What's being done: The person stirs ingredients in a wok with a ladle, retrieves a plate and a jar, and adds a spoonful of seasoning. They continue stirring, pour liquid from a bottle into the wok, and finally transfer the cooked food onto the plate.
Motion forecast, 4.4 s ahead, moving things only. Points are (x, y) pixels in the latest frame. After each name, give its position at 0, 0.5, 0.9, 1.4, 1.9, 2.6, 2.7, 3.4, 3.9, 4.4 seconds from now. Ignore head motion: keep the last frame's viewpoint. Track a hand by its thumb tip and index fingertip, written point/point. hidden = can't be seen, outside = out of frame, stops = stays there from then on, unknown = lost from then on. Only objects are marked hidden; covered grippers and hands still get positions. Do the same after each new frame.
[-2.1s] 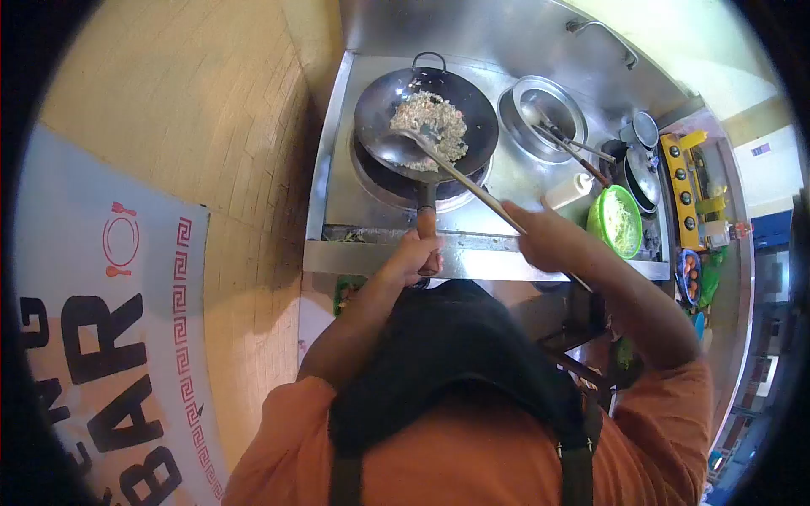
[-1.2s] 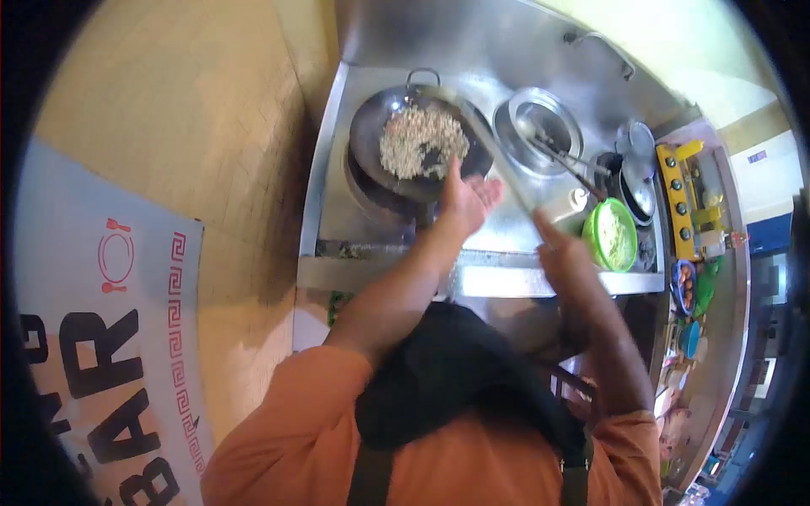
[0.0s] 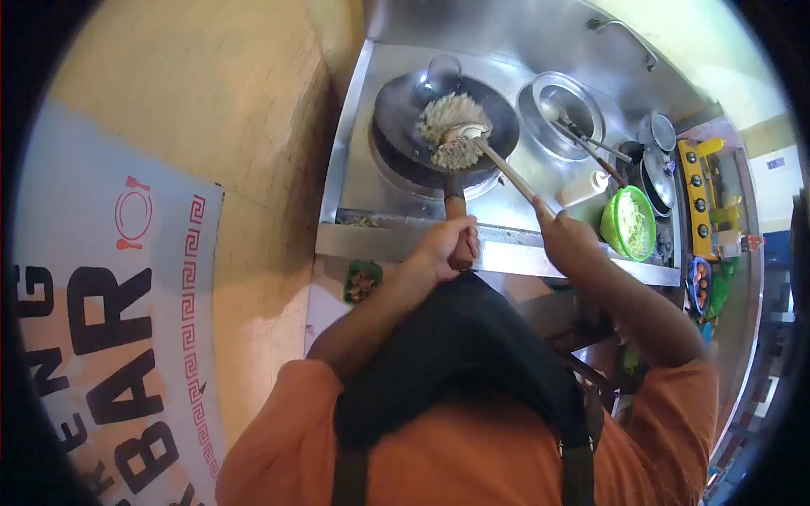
long-handled metal ladle: (504, 167) (522, 170) (539, 141) (497, 121) (520, 141) (495, 144) (486, 141) (521, 159) (505, 125) (508, 162)
fried rice: (453, 128) (452, 148) (447, 133) (442, 113) (452, 131) (437, 125) (435, 125) (444, 143) (434, 122) (451, 137)
left hand: (471, 212)/(473, 223) (447, 247)/(445, 258) (453, 211)/(450, 215) (452, 217)/(448, 223) (493, 231)/(487, 236) (466, 221)/(461, 225) (465, 220)/(461, 224) (490, 220)/(485, 231) (471, 221)/(467, 226) (489, 234)/(487, 244)
right hand: (554, 226)/(544, 196) (596, 267)/(567, 225) (619, 190)/(592, 160) (531, 177)/(524, 147) (582, 191)/(563, 162) (519, 182)/(514, 162) (505, 173)/(500, 157) (551, 200)/(543, 174) (542, 178)/(534, 149) (560, 214)/(547, 181)

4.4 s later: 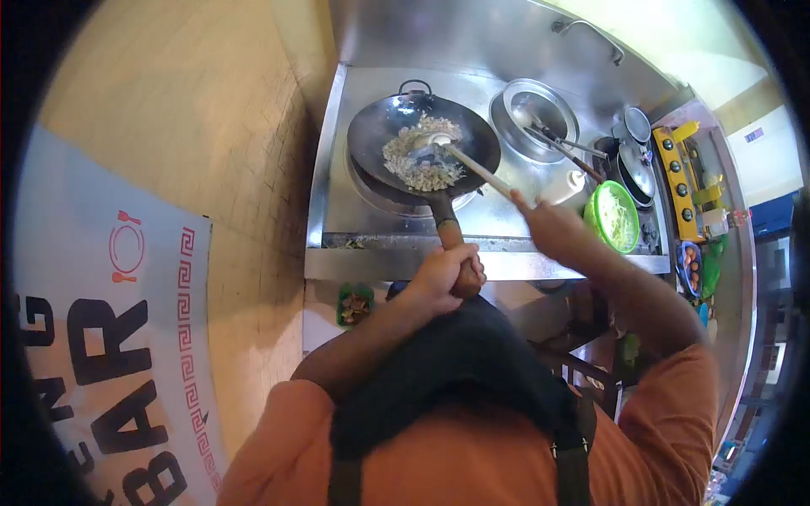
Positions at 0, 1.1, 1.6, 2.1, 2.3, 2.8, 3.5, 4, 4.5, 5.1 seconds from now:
black wok with wooden handle: (424, 147) (419, 131) (420, 137) (418, 132) (418, 131) (424, 147) (422, 138) (423, 137) (419, 140) (414, 135)
long-handled metal ladle: (481, 172) (442, 137) (519, 150) (468, 155) (446, 150) (465, 158) (456, 191) (445, 180) (495, 155) (456, 159)
fried rice: (424, 154) (415, 131) (418, 138) (414, 141) (410, 139) (423, 159) (417, 138) (421, 138) (412, 145) (391, 139)
left hand: (469, 243)/(467, 253) (430, 233)/(427, 233) (450, 235)/(447, 238) (440, 233)/(435, 233) (442, 236)/(438, 238) (468, 243)/(464, 251) (443, 237)/(441, 244) (449, 235)/(444, 243) (456, 233)/(452, 239) (444, 235)/(440, 236)
right hand: (536, 216)/(521, 186) (487, 178)/(480, 154) (586, 177)/(556, 154) (493, 181)/(489, 164) (501, 192)/(485, 162) (513, 201)/(501, 176) (497, 237)/(486, 205) (494, 232)/(478, 197) (551, 193)/(534, 167) (488, 186)/(482, 172)

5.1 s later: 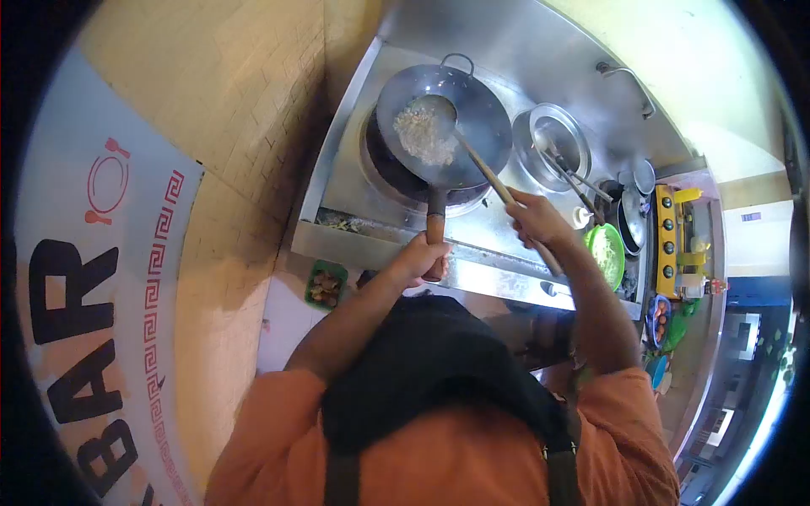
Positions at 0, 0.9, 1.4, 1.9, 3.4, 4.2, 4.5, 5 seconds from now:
black wok with wooden handle: (443, 132) (449, 139) (452, 142) (451, 130) (476, 157) (450, 128) stops
long-handled metal ladle: (486, 171) (470, 179) (521, 215) (475, 144) (529, 175) (487, 170) (473, 152) (470, 174)
fried rice: (425, 132) (460, 143) (460, 137) (452, 120) (484, 170) (457, 122) stops
left hand: (451, 242)/(445, 241) (462, 238)/(457, 246) (464, 239)/(461, 243) (424, 290)/(428, 298) (487, 265)/(481, 274) (410, 286)/(421, 293) (408, 280)/(419, 286) (442, 272)/(459, 282)
right hand: (512, 207)/(507, 190) (510, 241)/(498, 197) (566, 270)/(551, 231) (507, 202)/(501, 171) (579, 231)/(564, 201) (532, 229)/(521, 197) (507, 214)/(497, 179) (501, 239)/(495, 208)

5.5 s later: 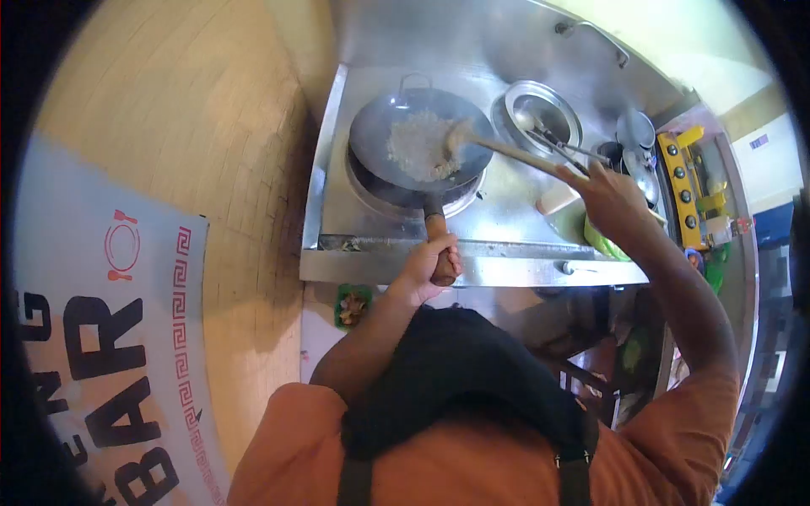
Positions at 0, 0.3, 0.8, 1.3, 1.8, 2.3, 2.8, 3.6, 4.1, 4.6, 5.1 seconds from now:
black wok with wooden handle: (423, 143) (418, 136) (423, 132) (508, 165) (680, 329) (694, 409) stops
long-handled metal ladle: (516, 154) (485, 141) (459, 158) (572, 215) (684, 437) (686, 449) (682, 453) (667, 473) (676, 470) (674, 463) (667, 470)
fried rice: (424, 145) (420, 141) (416, 141) (498, 165) (673, 329) (689, 397) (687, 409) (686, 428) (692, 428) (690, 426) (679, 435)
left hand: (455, 237)/(452, 244) (444, 236)/(441, 245) (438, 234)/(436, 237) (476, 333)/(469, 329) (592, 458)/(594, 447) (643, 447)/(645, 438) (648, 461)/(650, 454) stops
right hand: (594, 191)/(561, 162) (521, 192)/(519, 166) (496, 201)/(487, 179) (599, 295)/(598, 261) (647, 474)/(665, 458) (656, 480)/(669, 472) (661, 482)/(670, 474) (654, 500)/(661, 493) (658, 497)/(666, 491) (660, 487)/(667, 480) (651, 496)/(659, 490)

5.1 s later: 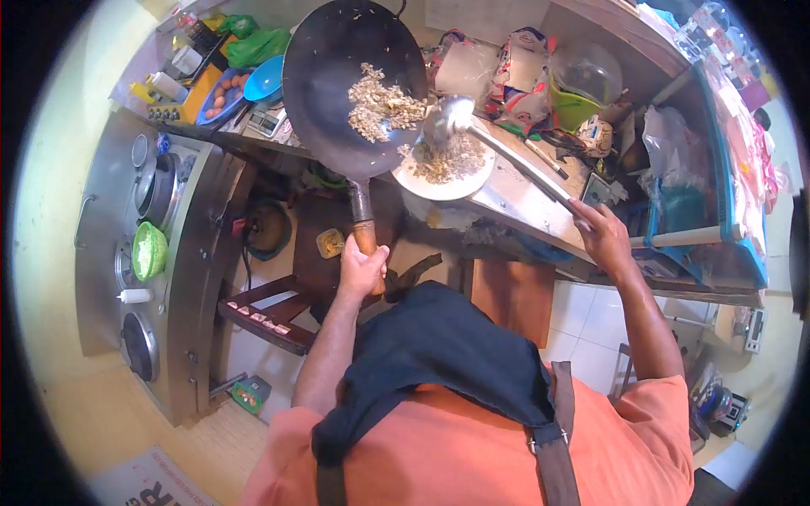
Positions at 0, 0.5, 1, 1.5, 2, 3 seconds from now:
black wok with wooden handle: (363, 94) (363, 95) (364, 91) (356, 84) (381, 91) (376, 86)
long-handled metal ladle: (519, 161) (470, 125) (504, 166) (474, 137) (509, 175) (520, 171)
fried rice: (411, 126) (422, 136) (443, 154) stops
right hand: (582, 223)/(574, 198) (528, 183)/(521, 155) (565, 228)/(557, 202) (544, 208)/(536, 178) (575, 235)/(565, 212) (577, 234)/(570, 209)

